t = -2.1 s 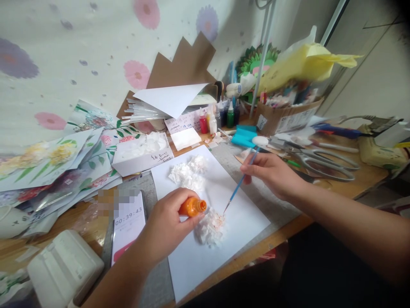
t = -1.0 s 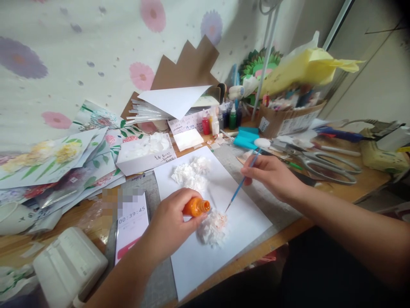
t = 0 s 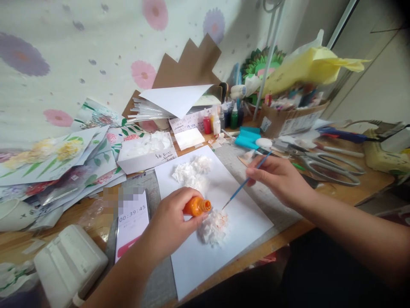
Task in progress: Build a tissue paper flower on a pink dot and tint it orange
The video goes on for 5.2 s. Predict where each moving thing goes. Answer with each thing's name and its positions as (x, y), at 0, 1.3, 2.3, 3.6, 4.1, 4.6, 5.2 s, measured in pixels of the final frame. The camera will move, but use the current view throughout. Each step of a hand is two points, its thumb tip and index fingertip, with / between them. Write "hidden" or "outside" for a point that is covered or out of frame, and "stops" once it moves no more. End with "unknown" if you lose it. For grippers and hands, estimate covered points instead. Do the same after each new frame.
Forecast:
thin blue paintbrush: (247, 181) (240, 181) (238, 179) (280, 203) (250, 177) (247, 182) (245, 183)
left hand: (203, 211)/(202, 205) (204, 212)/(202, 206) (204, 212)/(202, 206) (207, 215)/(203, 208) (201, 208)/(197, 202) (202, 211)/(196, 209) (201, 214)/(195, 213)
right hand: (244, 171)/(250, 177) (237, 170)/(243, 178) (235, 166)/(246, 177) (270, 209)/(258, 210) (254, 163)/(257, 168) (247, 170)/(252, 175) (247, 171)/(250, 176)

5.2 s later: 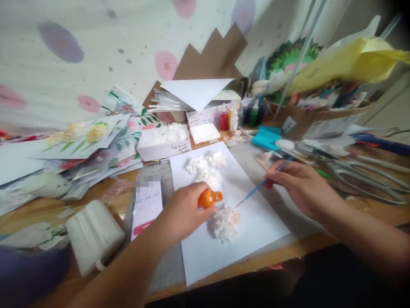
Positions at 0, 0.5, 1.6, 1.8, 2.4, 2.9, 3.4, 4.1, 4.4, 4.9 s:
thin blue paintbrush: (264, 182) (262, 183) (270, 176) (288, 177) (288, 186) (266, 185) (260, 186) (261, 186) (259, 187) (255, 188)
right hand: (267, 170)/(270, 177) (267, 171)/(271, 175) (282, 165)/(284, 169) (290, 176)/(289, 174) (283, 191)/(280, 189) (269, 176)/(271, 180) (262, 178)/(265, 183) (260, 183)/(262, 185) (257, 184)/(259, 186) (252, 187)/(254, 188)

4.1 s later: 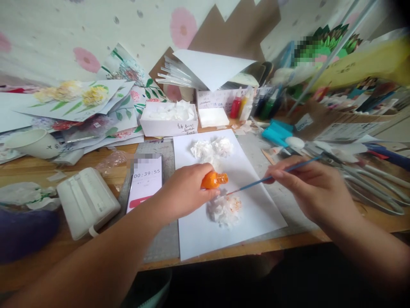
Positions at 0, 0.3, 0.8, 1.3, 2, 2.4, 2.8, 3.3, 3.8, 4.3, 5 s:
thin blue paintbrush: (271, 177) (270, 177) (266, 178) (254, 181) (254, 179) (265, 177) (268, 176) (266, 182) (268, 182) (268, 184) (264, 188)
right hand: (272, 173)/(272, 176) (269, 174)/(269, 176) (263, 176)/(264, 178) (258, 177)/(258, 178) (256, 174)/(257, 175) (267, 172)/(268, 172) (267, 174)/(267, 174) (264, 183)/(264, 183) (269, 182)/(268, 182) (270, 182)/(269, 181) (261, 193)/(258, 192)

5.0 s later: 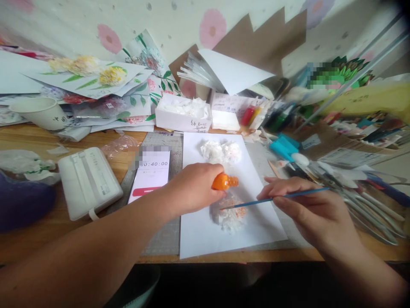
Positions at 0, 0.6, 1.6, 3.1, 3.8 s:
thin blue paintbrush: (279, 198) (280, 198) (289, 222) (299, 203) (337, 200)
right hand: (274, 202)/(272, 200) (278, 201)/(275, 200) (278, 228)/(276, 225) (300, 201)/(301, 202) (329, 202)/(332, 203)

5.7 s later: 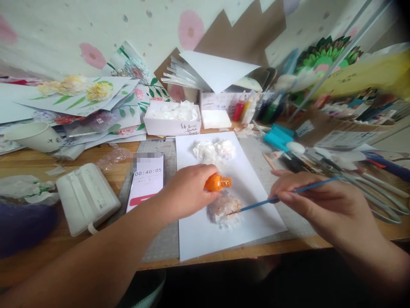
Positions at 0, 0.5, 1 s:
thin blue paintbrush: (282, 196) (280, 189) (278, 189)
right hand: (277, 195)/(278, 198) (275, 193)/(276, 193) (276, 189)/(276, 190)

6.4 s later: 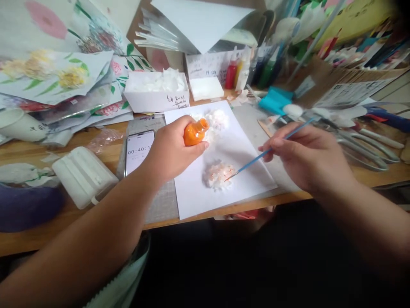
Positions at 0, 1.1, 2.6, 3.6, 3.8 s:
thin blue paintbrush: (269, 150) (267, 154) (267, 153) (258, 149) (257, 144)
right hand: (272, 143)/(277, 143) (264, 148)/(268, 147) (263, 145)/(270, 148) (258, 132)/(267, 139) (260, 130)/(269, 137)

